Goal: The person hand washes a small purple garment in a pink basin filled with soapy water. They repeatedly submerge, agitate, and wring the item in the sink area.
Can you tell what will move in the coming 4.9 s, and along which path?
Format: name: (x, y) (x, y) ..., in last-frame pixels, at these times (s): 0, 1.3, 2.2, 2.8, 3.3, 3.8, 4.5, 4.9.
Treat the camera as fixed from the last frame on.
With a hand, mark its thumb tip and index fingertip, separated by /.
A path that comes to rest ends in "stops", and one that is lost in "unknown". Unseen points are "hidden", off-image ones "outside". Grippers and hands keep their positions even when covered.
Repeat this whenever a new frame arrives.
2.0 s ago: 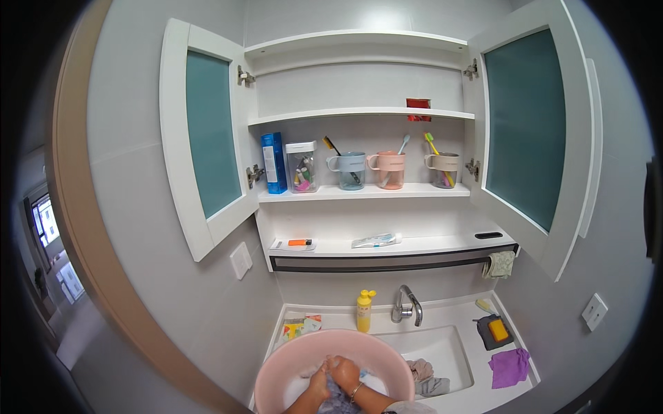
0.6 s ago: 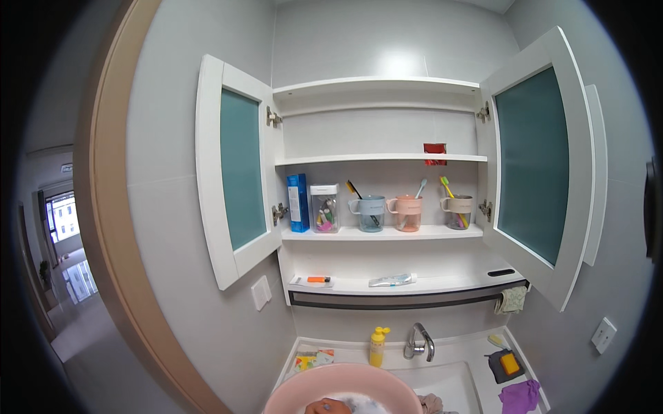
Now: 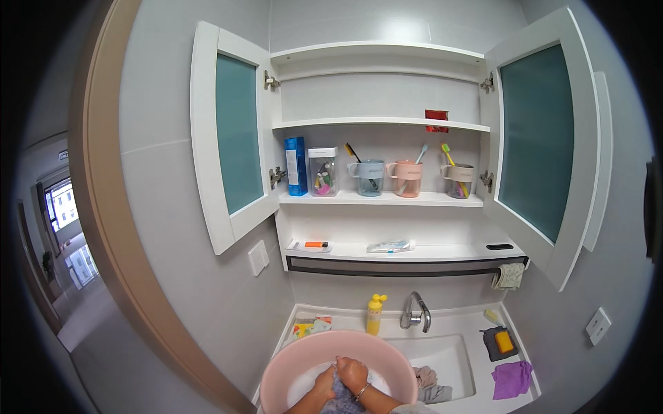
small purple garment: (341, 395) (340, 395) (335, 384) (322, 399) (324, 382) (334, 397) (326, 400) (331, 384)
left hand: (332, 365)/(340, 369) (331, 367)/(336, 367) (316, 369)/(323, 373) (320, 361)/(332, 359) (309, 375)/(312, 380) (328, 364)/(335, 366) (325, 364)/(335, 365) (314, 370)/(313, 372)
right hand: (331, 364)/(334, 368) (334, 358)/(336, 364) (336, 372)/(340, 372) (315, 377)/(318, 379) (338, 376)/(341, 373) (330, 366)/(331, 369) (321, 370)/(326, 375) (348, 366)/(348, 366)

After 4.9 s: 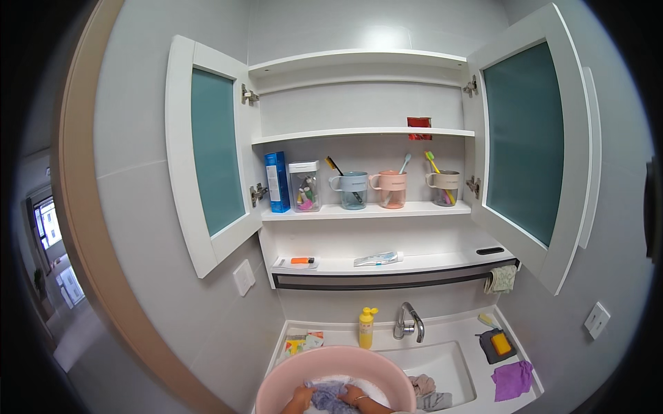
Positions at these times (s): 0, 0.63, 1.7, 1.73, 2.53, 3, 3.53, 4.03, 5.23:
small purple garment: (329, 397) (341, 412) (337, 382) (335, 382) (342, 394) (340, 393) (342, 400) (336, 397) (316, 397)
left hand: (311, 385)/(311, 386) (325, 380)/(336, 383) (295, 356)/(306, 353) (298, 361)/(304, 357) (300, 384)/(301, 377) (301, 382)/(296, 373) (304, 399)/(304, 392) (313, 376)/(324, 372) (314, 381)/(324, 387)
right hand: (346, 378)/(345, 378) (322, 379)/(327, 384) (377, 344)/(365, 346) (369, 357)/(363, 355) (370, 372)/(375, 376) (374, 362)/(369, 355) (382, 372)/(383, 368) (346, 372)/(343, 374) (315, 392)/(316, 385)

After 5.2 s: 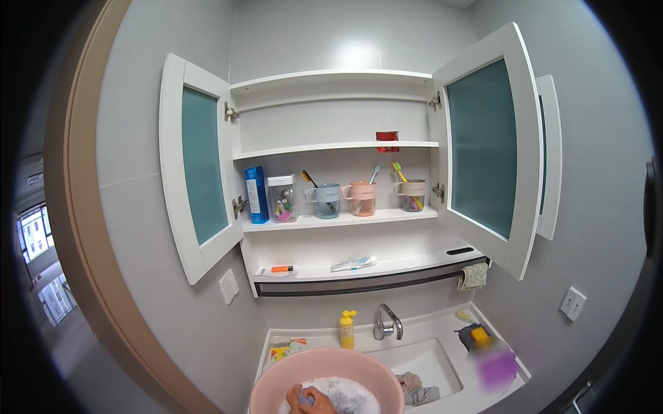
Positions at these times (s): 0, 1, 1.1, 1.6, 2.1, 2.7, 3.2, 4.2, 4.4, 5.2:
small purple garment: (307, 398) (316, 383) hidden hidden hidden hidden (313, 401) (335, 401) (311, 402) outside
right hand: (305, 394)/(305, 387) (318, 383)/(317, 379) (306, 394)/(305, 391) (299, 390)/(300, 391) (312, 377)/(314, 377) (329, 370)/(329, 370) (306, 391)/(308, 386) (328, 385)/(332, 380) (308, 398)/(311, 389) (310, 397)/(310, 396)

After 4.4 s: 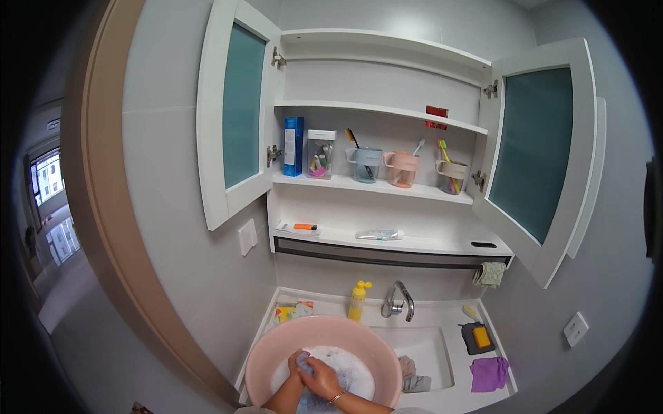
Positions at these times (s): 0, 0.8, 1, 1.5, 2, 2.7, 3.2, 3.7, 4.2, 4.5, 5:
small purple garment: (308, 371) (314, 393) (328, 384) (334, 380) (332, 378) (318, 385) (324, 377) (322, 373) (321, 377) (308, 383) (322, 383)
left hand: (303, 350)/(311, 354) (311, 354)/(320, 356) (315, 354)/(323, 358) (329, 366)/(324, 364) (317, 360)/(313, 358) (308, 355)/(319, 358) (308, 370)/(303, 366) (313, 355)/(321, 357) (304, 355)/(301, 353) (305, 355)/(311, 356) (317, 352)/(328, 355)
right hand: (307, 366)/(311, 357) (309, 365)/(310, 364) (318, 351)/(323, 356) (338, 342)/(345, 345) (341, 361)/(346, 359) (306, 365)/(311, 364) (334, 369)/(341, 365) (320, 354)/(327, 354) (335, 365)/(340, 360) (305, 362)/(306, 360) (319, 350)/(325, 354)

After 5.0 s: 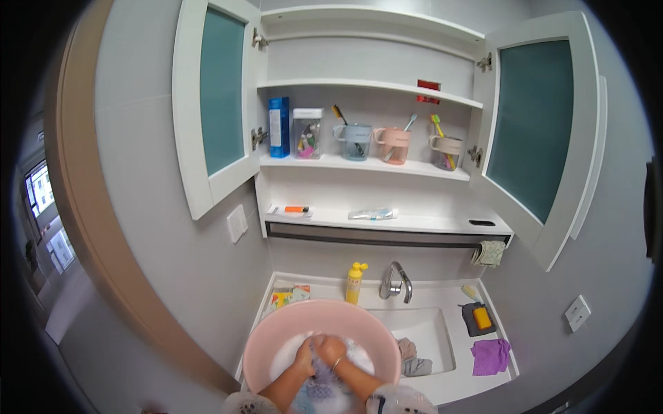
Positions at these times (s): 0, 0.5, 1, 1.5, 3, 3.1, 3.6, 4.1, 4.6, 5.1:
small purple garment: (321, 371) (317, 382) (326, 368) (327, 361) (328, 348) (324, 343) (322, 362) (316, 354) (310, 359) (325, 352)
left hand: (314, 339)/(325, 341) (299, 343)/(311, 341) (314, 341)/(322, 342) (312, 338)/(322, 343) (283, 330)/(285, 328) (279, 327)/(279, 321) (288, 359)/(293, 348) (296, 335)/(301, 334) (295, 340)/(303, 347) (309, 342)/(309, 337)
right hand: (316, 337)/(322, 341) (305, 345)/(308, 349) (318, 333)/(323, 340) (331, 330)/(336, 339) (370, 314)/(369, 315) (367, 310)/(367, 307) (351, 355)/(354, 346) (322, 343)/(318, 333) (307, 348)/(315, 345) (343, 326)/(346, 321)

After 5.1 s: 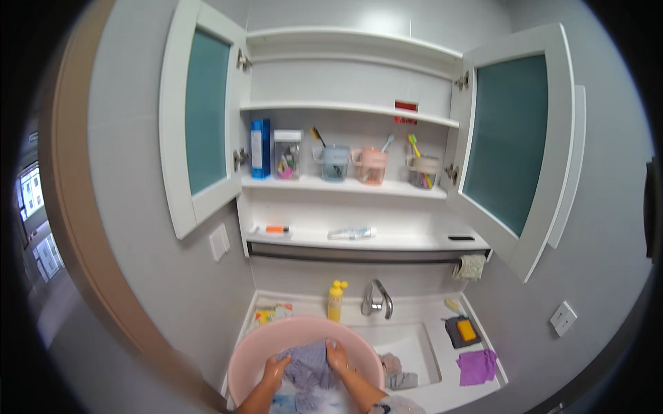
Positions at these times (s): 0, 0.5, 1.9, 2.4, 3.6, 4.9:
small purple garment: (309, 367) (304, 366) (311, 379) (301, 370) (291, 386) (282, 370)
left hand: (292, 358)/(292, 353) (292, 355)/(306, 356) (301, 358)/(312, 362) (274, 356)/(274, 353) (283, 356)/(291, 359) (280, 354)/(287, 352)
right hand: (325, 342)/(327, 337) (294, 357)/(299, 354) (304, 352)/(309, 354) (313, 360)/(311, 350) (284, 368)/(288, 368) (281, 370)/(281, 361)

